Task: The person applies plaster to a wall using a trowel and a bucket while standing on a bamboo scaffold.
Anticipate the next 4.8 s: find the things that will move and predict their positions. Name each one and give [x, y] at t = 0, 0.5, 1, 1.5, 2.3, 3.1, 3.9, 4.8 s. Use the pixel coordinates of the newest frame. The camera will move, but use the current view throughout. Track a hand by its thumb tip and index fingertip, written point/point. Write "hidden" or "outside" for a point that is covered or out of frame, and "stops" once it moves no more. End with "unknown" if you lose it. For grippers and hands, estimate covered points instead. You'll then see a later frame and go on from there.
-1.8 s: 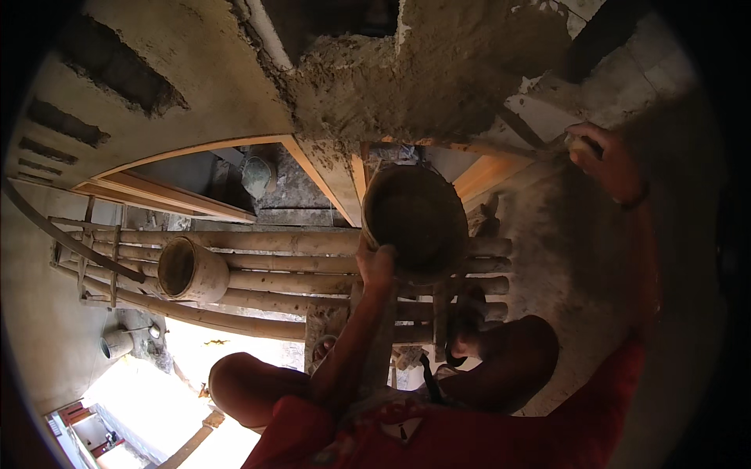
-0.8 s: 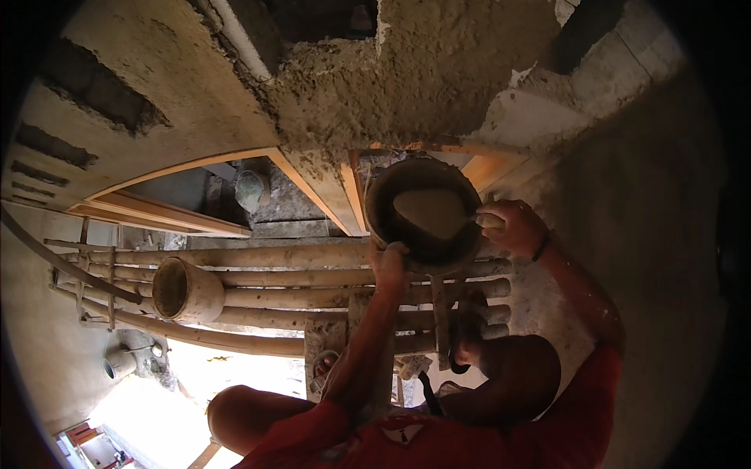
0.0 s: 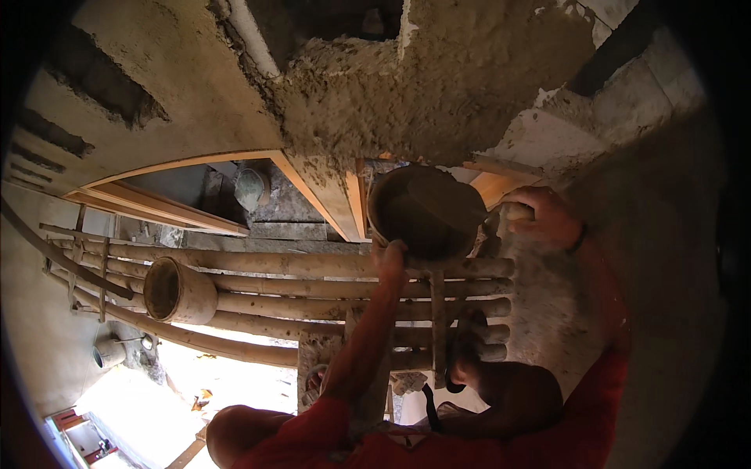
mortar bucket with rope handle: [425, 217] [429, 218] [417, 220] [409, 207] [399, 205] [393, 207] [395, 228] [404, 211]
pointed metal trowel with wooden handle: [462, 204] [458, 216] [479, 197] [471, 180] [462, 174] [399, 163] [439, 211] [447, 195]
left hand: [403, 245]/[392, 224] [407, 247]/[396, 227] [393, 247]/[380, 234] [387, 231]/[373, 214] [379, 232]/[365, 213] [374, 228]/[362, 212] [375, 251]/[368, 232] [382, 228]/[374, 212]
right hand: [516, 223]/[507, 200] [483, 230]/[479, 224] [512, 222]/[507, 204] [501, 202]/[497, 184] [491, 185]/[486, 179] [436, 184]/[428, 166] [476, 227]/[468, 216] [483, 213]/[477, 193]

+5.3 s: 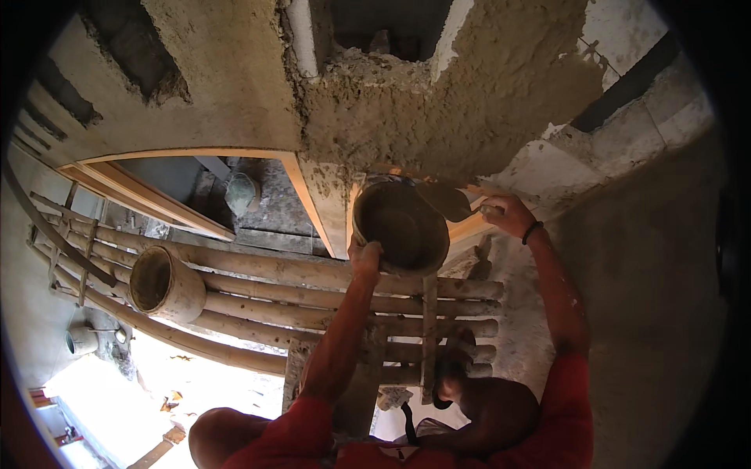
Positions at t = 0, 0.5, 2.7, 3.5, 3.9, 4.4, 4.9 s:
mortar bucket with rope handle: [400, 227] [400, 234] [455, 277] [465, 273] [471, 269] [469, 269] [467, 275]
pointed metal trowel with wooden handle: [455, 203] [467, 206] [557, 191] [469, 292] [476, 283] [557, 217] [506, 275]
left hand: [379, 247]/[372, 226] [379, 255]/[371, 233] [423, 298]/[423, 277] [439, 295]/[442, 261] [437, 290]/[438, 260] [435, 291]/[437, 262] [439, 296]/[441, 267]
right hand: [485, 219]/[484, 205] [504, 233]/[502, 213] [584, 234]/[583, 211] [490, 311]/[485, 294] [509, 309]/[508, 288] [590, 247]/[590, 231] [537, 296]/[533, 281]

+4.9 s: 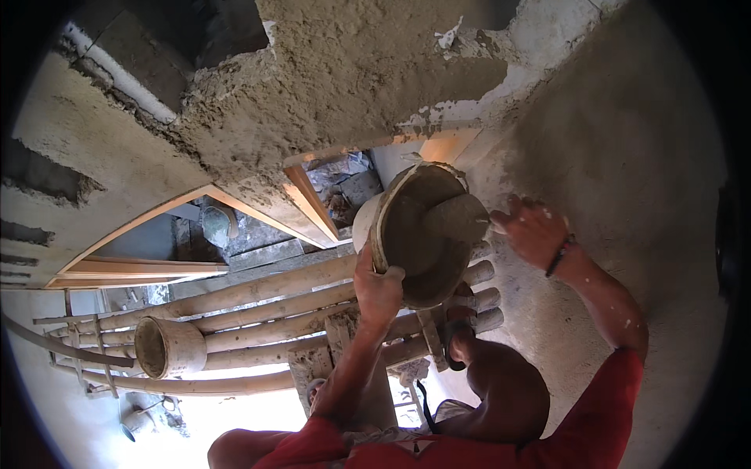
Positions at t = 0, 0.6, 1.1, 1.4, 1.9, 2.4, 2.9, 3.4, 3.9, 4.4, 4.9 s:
mortar bucket with rope handle: [418, 234] [407, 227] [403, 213] [401, 205] [417, 230] [426, 239] [420, 232] [424, 229] [437, 232] [442, 227] [441, 216]
pointed metal trowel with wooden handle: [465, 218] [421, 233] [449, 197] [493, 126] [452, 201] [438, 255] [448, 232] [545, 113] [469, 228] [443, 245] [525, 160]
left hand: [395, 268]/[387, 237] [378, 264]/[370, 235] [381, 242]/[370, 226] [381, 236]/[367, 217] [399, 262]/[388, 234] [404, 275]/[400, 247] [394, 266]/[386, 239] [399, 264]/[390, 233] [419, 272]/[408, 229] [414, 263]/[408, 226] [410, 256]/[404, 217]
right hand: [509, 229]/[499, 214] [467, 248]/[458, 228] [508, 179]/[499, 162] [548, 155]/[542, 127] [470, 204]/[465, 196] [464, 267]/[452, 250] [504, 241]/[493, 223] [592, 141]/[590, 116] [493, 241]/[486, 229] [479, 266]/[473, 246] [573, 163]/[571, 151]

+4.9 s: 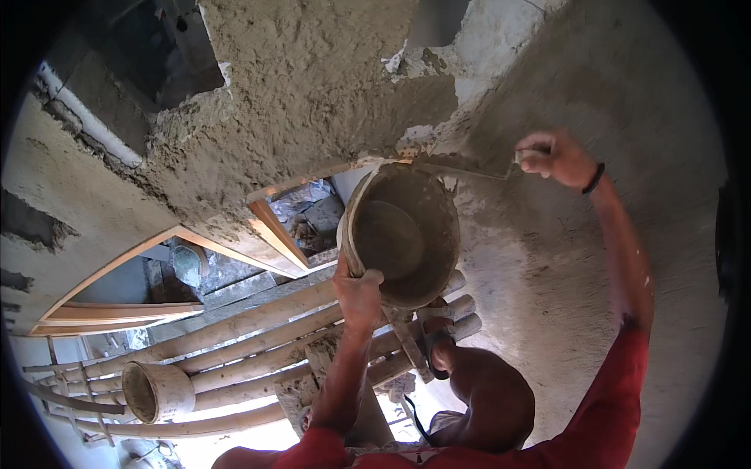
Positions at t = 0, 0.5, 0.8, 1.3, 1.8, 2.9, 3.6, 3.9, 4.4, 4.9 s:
mortar bucket with rope handle: [400, 234] [395, 235] [398, 238] [402, 229] [402, 235] [387, 244] [370, 245] stops
pointed metal trowel with wooden handle: [475, 169] [467, 220] [436, 227] [417, 246] [520, 129] [394, 266] [455, 145] [481, 164] [406, 233] [370, 261]
left hand: [375, 277]/[365, 240] [375, 272]/[362, 236] [385, 278]/[370, 241] [377, 269]/[361, 233] [377, 273]/[364, 242] [372, 288]/[354, 255] [351, 286]/[333, 257] [348, 285]/[330, 255] [358, 290]/[344, 264] [348, 292]/[330, 264]
right hand: [523, 164]/[520, 152] [514, 231]/[511, 211] [472, 242]/[461, 231] [460, 263]/[456, 241] [550, 128]/[551, 115] [419, 278]/[411, 260] [489, 157]/[489, 148] [515, 184]/[516, 165] [441, 246]/[428, 236] [413, 269]/[402, 252]

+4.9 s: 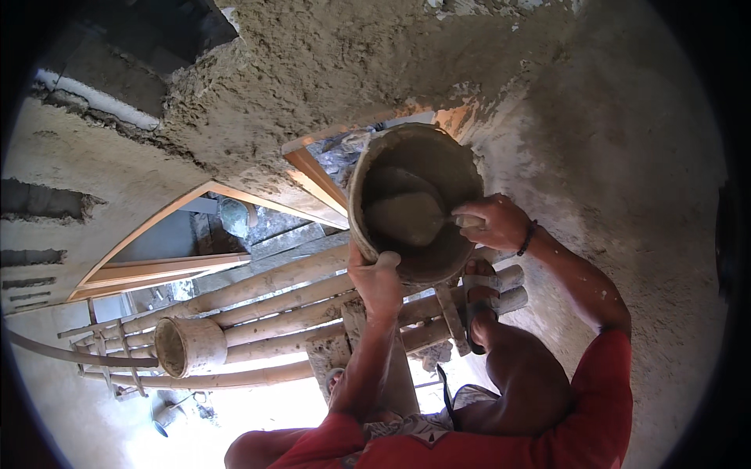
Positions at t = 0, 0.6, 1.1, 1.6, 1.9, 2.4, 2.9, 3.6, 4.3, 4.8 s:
mortar bucket with rope handle: [417, 204] [377, 207] [392, 213] [394, 216] [376, 206] [351, 208] [375, 215] [355, 207] [342, 210] [326, 232]
pointed metal trowel with wooden handle: [421, 219] [492, 59] [434, 175] [409, 231] [399, 221] [395, 61] [419, 185] [376, 221] [506, 36] [396, 206]
left hand: [392, 253]/[375, 220] [362, 256]/[340, 225] [378, 262]/[358, 227] [378, 269]/[351, 226] [356, 260]/[331, 223] [338, 262]/[313, 228] [366, 263]/[334, 225] [335, 268]/[307, 229] [326, 266]/[297, 227] [315, 284]/[285, 244]
right hand: [467, 233]/[457, 213] [531, 64]/[520, 39] [481, 181]/[471, 170] [449, 240]/[435, 220] [457, 229]/[444, 204] [475, 57]/[455, 25] [472, 180]/[454, 164] [442, 220]/[424, 195] [594, 53]/[565, 2] [432, 211]/[413, 195]

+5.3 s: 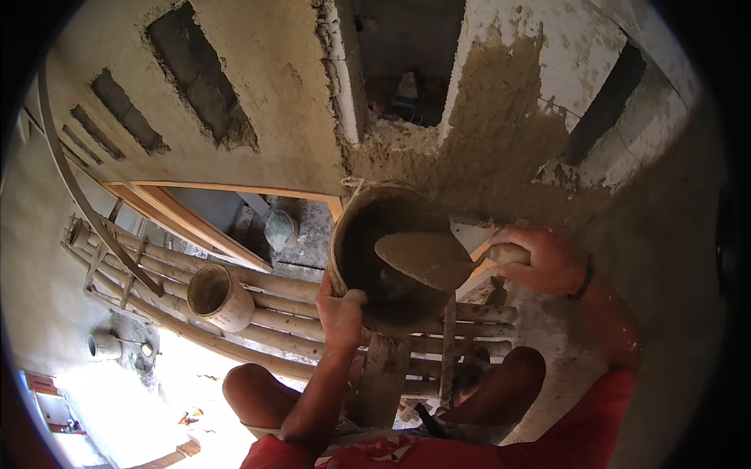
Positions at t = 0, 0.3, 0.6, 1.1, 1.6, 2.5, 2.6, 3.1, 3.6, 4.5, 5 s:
mortar bucket with rope handle: [392, 259] [380, 275] [380, 273] [365, 285] [347, 269] [332, 282] [330, 280] [330, 276] [322, 277] [328, 286] [326, 273]
pointed metal trowel with wooden handle: [444, 258] [525, 113] [492, 218] [400, 269] [363, 288] [388, 227] [385, 262] [375, 282] [354, 257] [368, 251] [367, 291]
left hand: [360, 295]/[350, 260] [343, 302]/[340, 268] [341, 301]/[338, 261] [345, 310]/[335, 272] [319, 301]/[308, 270] [308, 307]/[297, 282] [309, 306]/[298, 280] [317, 303]/[297, 274] [301, 301]/[288, 278] [320, 305]/[302, 278] [316, 308]/[293, 273]
right hand: [506, 266]/[496, 242] [570, 142]/[565, 122] [537, 237]/[528, 210] [430, 281]/[418, 270] [401, 297]/[391, 279] [435, 229]/[422, 208] [425, 249]/[415, 238] [391, 288]/[383, 274] [405, 251]/[389, 229] [394, 260]/[386, 252] [376, 301]/[370, 286]

